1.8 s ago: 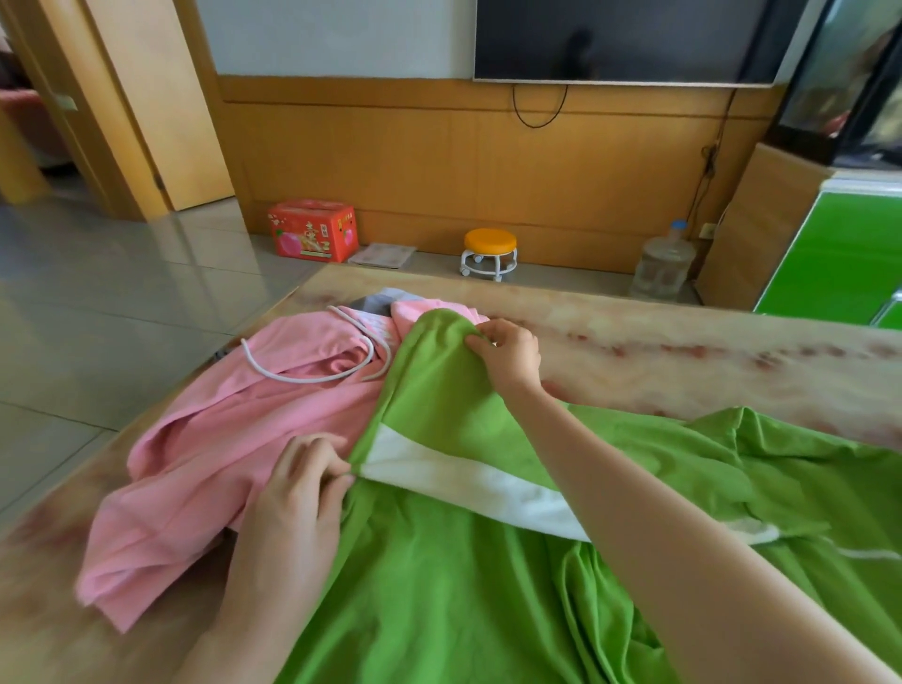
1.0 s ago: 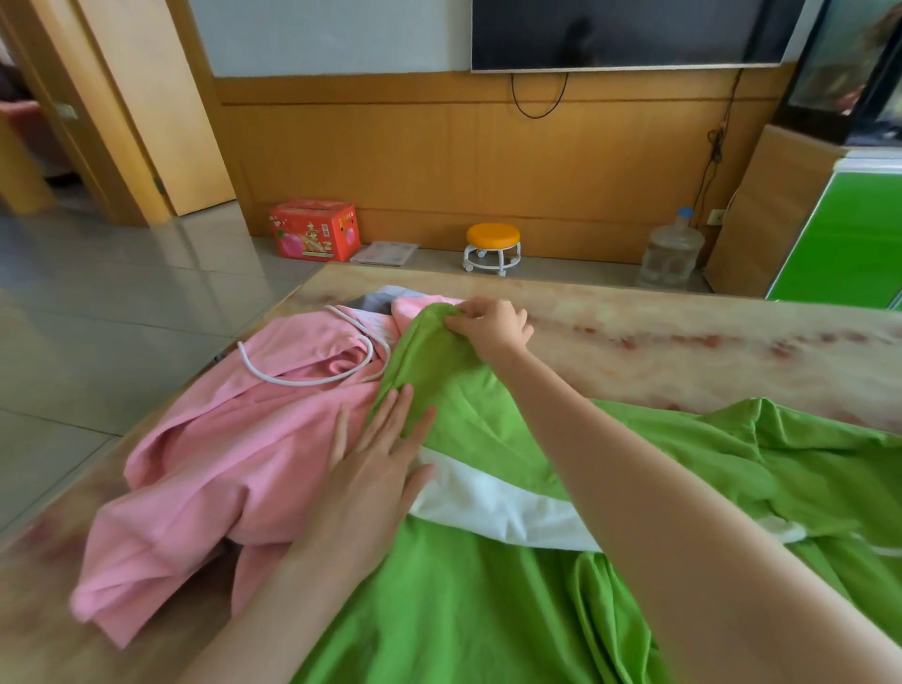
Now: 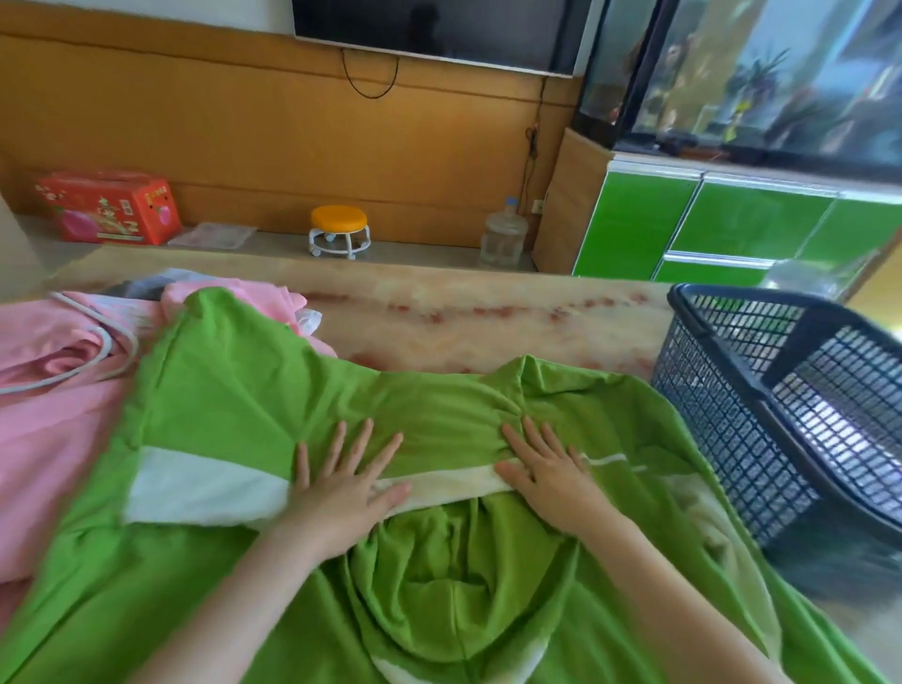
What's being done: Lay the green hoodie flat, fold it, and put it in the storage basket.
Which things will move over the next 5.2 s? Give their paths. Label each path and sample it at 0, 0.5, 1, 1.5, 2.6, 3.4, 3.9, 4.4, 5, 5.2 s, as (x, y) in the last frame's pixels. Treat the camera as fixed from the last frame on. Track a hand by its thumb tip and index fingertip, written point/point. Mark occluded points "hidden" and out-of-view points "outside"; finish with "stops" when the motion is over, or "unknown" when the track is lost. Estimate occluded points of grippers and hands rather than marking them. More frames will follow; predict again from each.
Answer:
green hoodie with white stripes: (444, 564) (470, 625) (421, 606) outside (448, 625) (446, 613) (449, 596) stops
left hand: (410, 481)/(401, 428) (517, 475)/(507, 452) (684, 580)/(660, 546) (850, 619)/(856, 620) (409, 428)/(430, 449) (382, 421)/(380, 416) (387, 374)/(371, 392) (336, 376)/(342, 378) (311, 375)/(314, 365) (311, 408)/(320, 378)
right hand: (500, 462)/(505, 419) (697, 568)/(680, 542) (838, 653)/(838, 657) outside (606, 464)/(599, 437) (583, 418)/(589, 422) (557, 354)/(554, 357) (549, 364)/(549, 368) (550, 350)/(545, 352) (536, 369)/(534, 362)

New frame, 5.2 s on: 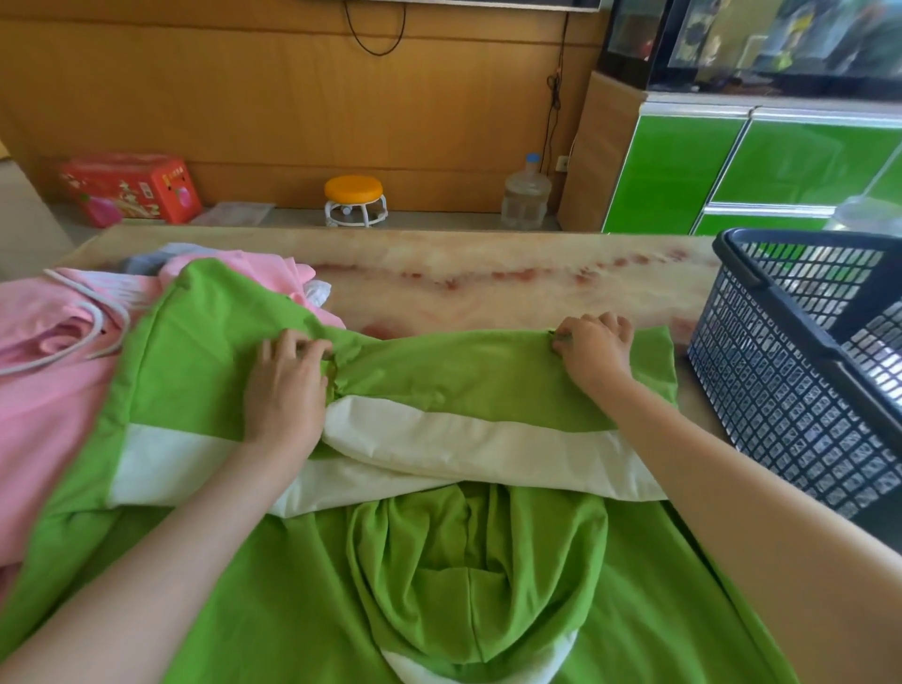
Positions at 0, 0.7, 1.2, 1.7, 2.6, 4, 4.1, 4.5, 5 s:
green hoodie with white stripes: (469, 571) (465, 573) (490, 595) (513, 621) (505, 602) (468, 594) (469, 595) (472, 593) (466, 565)
left hand: (317, 382)/(326, 350) (409, 424)/(399, 375) (622, 465)/(617, 415) (674, 479)/(662, 429) (635, 459)/(620, 396) (382, 458)/(367, 399) (361, 497)/(359, 429) (442, 449)/(438, 396) (501, 397)/(486, 352)
right hand: (559, 335)/(558, 328) (500, 427)/(521, 367) (722, 507)/(714, 467) (774, 495)/(733, 472) (656, 443)/(673, 425) (517, 394)/(531, 356) (512, 417)/(519, 386) (579, 407)/(583, 382) (669, 333)/(656, 329)

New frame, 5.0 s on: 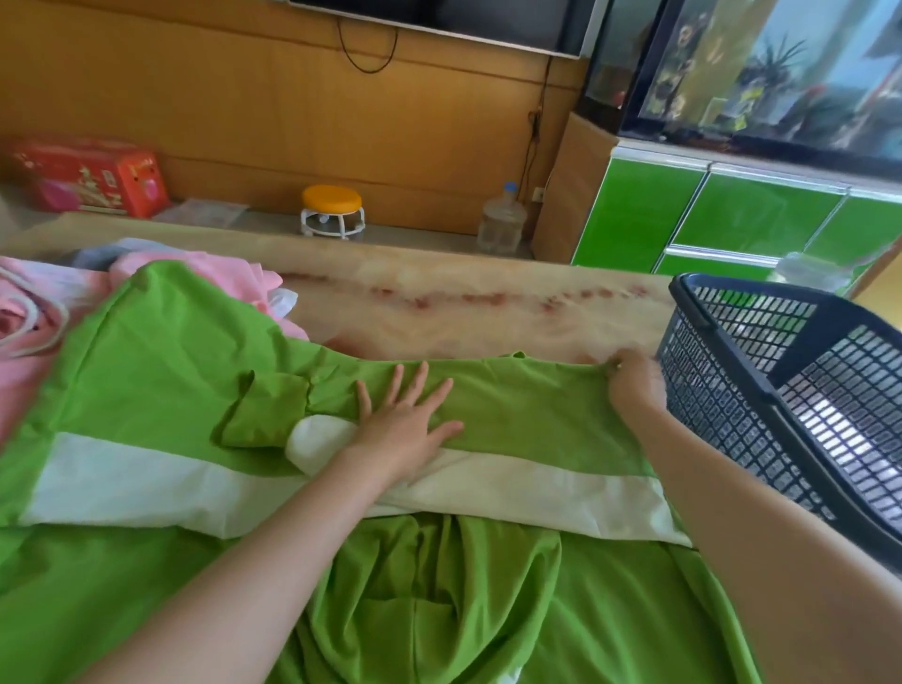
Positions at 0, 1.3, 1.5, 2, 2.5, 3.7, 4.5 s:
green hoodie with white stripes: (416, 592) (337, 656) (310, 659) outside (257, 665) (506, 626) (496, 622)
left hand: (462, 420)/(451, 373) (12, 512)/outside outside (21, 534)/(54, 512) (18, 510)/outside (490, 556)/(464, 480) (420, 502)/(411, 464)
right hand: (627, 366)/(616, 361) (222, 462)/(264, 405) (127, 415)/(195, 369) (4, 356)/(164, 340) (108, 331)/(162, 300) (469, 409)/(458, 362) (455, 404)/(459, 365)

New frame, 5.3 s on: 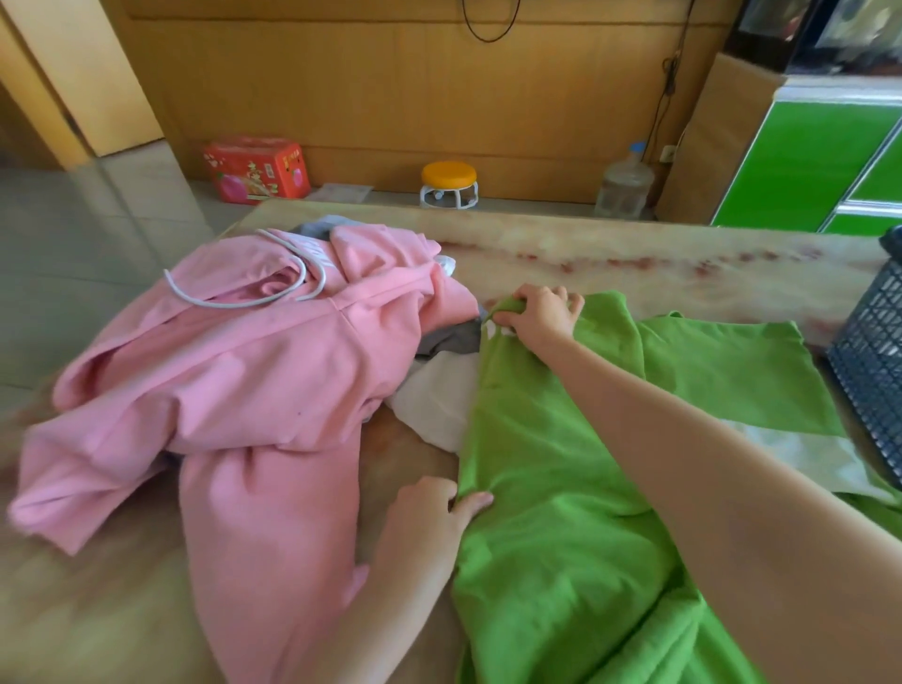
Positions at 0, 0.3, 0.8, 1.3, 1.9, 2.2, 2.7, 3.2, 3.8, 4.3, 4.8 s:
green hoodie with white stripes: (648, 543) (663, 546) (659, 549) (660, 551) (702, 632) (717, 643) (750, 680) outside outside outside outside
left hand: (496, 487)/(448, 522) (487, 458)/(449, 507) (490, 454)/(460, 515) (485, 472)/(449, 515) (670, 623)/(634, 561) outside/(649, 665) outside outside outside outside outside
right hand: (497, 312)/(512, 299) (498, 308)/(511, 297) (500, 307)/(515, 290) (498, 343)/(517, 308) (651, 531)/(696, 505) (701, 598)/(712, 539) outside/(733, 647) outside outside outside outside

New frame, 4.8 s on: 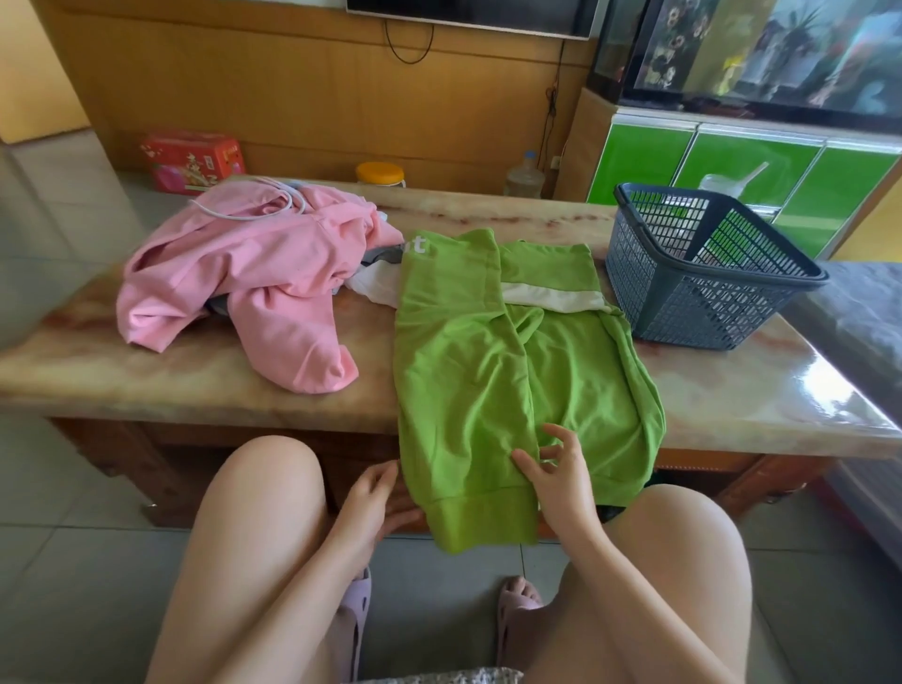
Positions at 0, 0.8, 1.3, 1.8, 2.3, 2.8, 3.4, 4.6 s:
left hand: (399, 465)/(411, 466) (414, 484)/(418, 482) (442, 520)/(431, 503) (413, 549)/(415, 535) (426, 498)/(419, 500) (413, 480)/(421, 486) (473, 304)/(500, 289) (514, 301)/(508, 303)
right hand: (510, 451)/(539, 424) (513, 480)/(541, 441) (509, 492)/(529, 489) (504, 520)/(528, 504) (509, 464)/(527, 460) (520, 479)/(530, 472) (523, 372)/(536, 383) (522, 365)/(527, 380)

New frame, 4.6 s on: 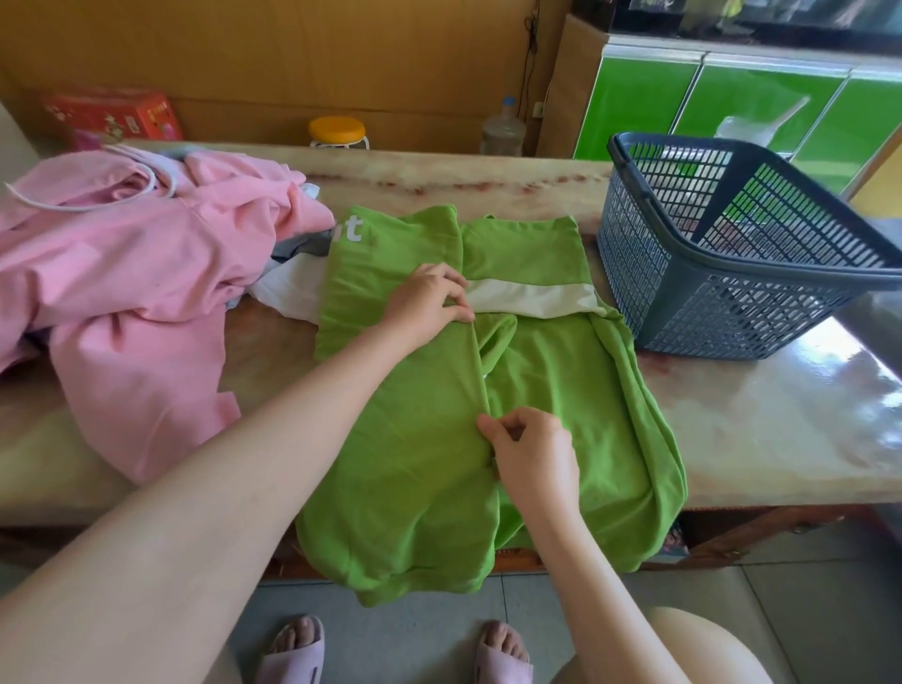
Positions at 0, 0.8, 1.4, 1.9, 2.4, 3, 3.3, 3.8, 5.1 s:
green hoodie with white stripes: (485, 399) (483, 396) (480, 398) (477, 400) (475, 400) (480, 397) (481, 399) (478, 390) (483, 377)
left hand: (474, 310)/(467, 311) (451, 349)/(439, 307) (320, 401)/(294, 378) (313, 422)/(298, 396) (346, 446)/(338, 386) (453, 345)/(452, 303) (459, 327)/(453, 292) (457, 243)/(434, 228) (470, 251)/(459, 230)
right hand: (483, 412)/(491, 431) (437, 483)/(457, 407) (426, 436)/(447, 384) (426, 444)/(445, 390) (440, 411)/(464, 374) (442, 433)/(452, 406) (412, 437)/(435, 371) (452, 379)/(469, 348) (453, 347)/(456, 312)

